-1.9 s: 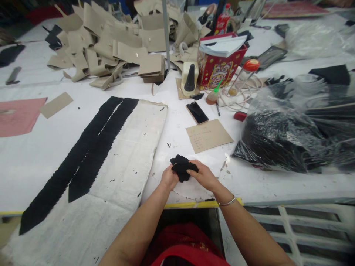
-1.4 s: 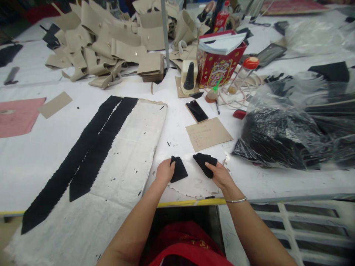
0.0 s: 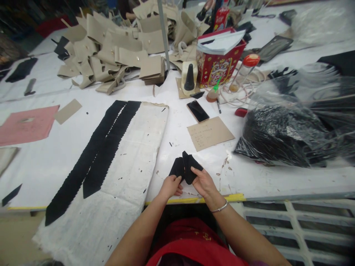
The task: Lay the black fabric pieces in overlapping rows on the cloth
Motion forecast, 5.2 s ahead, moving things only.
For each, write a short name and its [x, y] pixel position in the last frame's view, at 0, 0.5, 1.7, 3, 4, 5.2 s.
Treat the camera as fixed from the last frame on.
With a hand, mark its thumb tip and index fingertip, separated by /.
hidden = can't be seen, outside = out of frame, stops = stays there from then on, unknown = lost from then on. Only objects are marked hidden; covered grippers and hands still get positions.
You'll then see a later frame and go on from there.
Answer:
stack of black fabric pieces: [191, 167] [185, 171] [190, 169] [193, 169] [194, 169] [187, 181]
left hand: [181, 176]/[180, 182] [178, 171]/[176, 168] [183, 174]/[187, 158] [191, 176]/[190, 161] [190, 173]/[191, 161] [189, 180]/[190, 173]
right hand: [193, 167]/[190, 160] [187, 170]/[188, 168] [193, 173]/[191, 165] [190, 177]/[195, 162] [191, 174]/[195, 161] [189, 190]/[187, 181]

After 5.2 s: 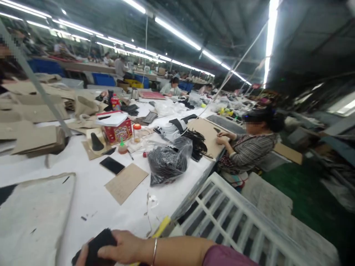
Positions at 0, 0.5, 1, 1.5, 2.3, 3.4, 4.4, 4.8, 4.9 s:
stack of black fabric pieces: [98, 248] [112, 246] outside hidden hidden hidden hidden hidden hidden
right hand: [100, 257]/[101, 248] [115, 255]/[122, 243] outside unknown

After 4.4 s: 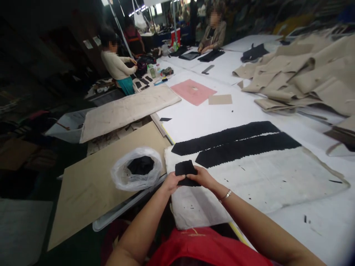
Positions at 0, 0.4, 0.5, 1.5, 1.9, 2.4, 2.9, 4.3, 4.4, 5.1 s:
stack of black fabric pieces: [186, 172] [182, 172] [181, 170] [174, 149] [174, 149] [174, 149] [175, 149] [173, 149] stops
left hand: [187, 176]/[186, 173] [181, 173]/[180, 171] [181, 172]/[180, 170] [172, 151]/[172, 149] [171, 151]/[171, 149] [170, 151]/[170, 150] [170, 152]/[170, 151] [168, 151]/[168, 151] stops
right hand: [188, 175]/[188, 172] [184, 171]/[188, 170] [184, 168]/[187, 168] [177, 146]/[178, 147] [180, 143]/[179, 143] [182, 153]/[180, 152] stops

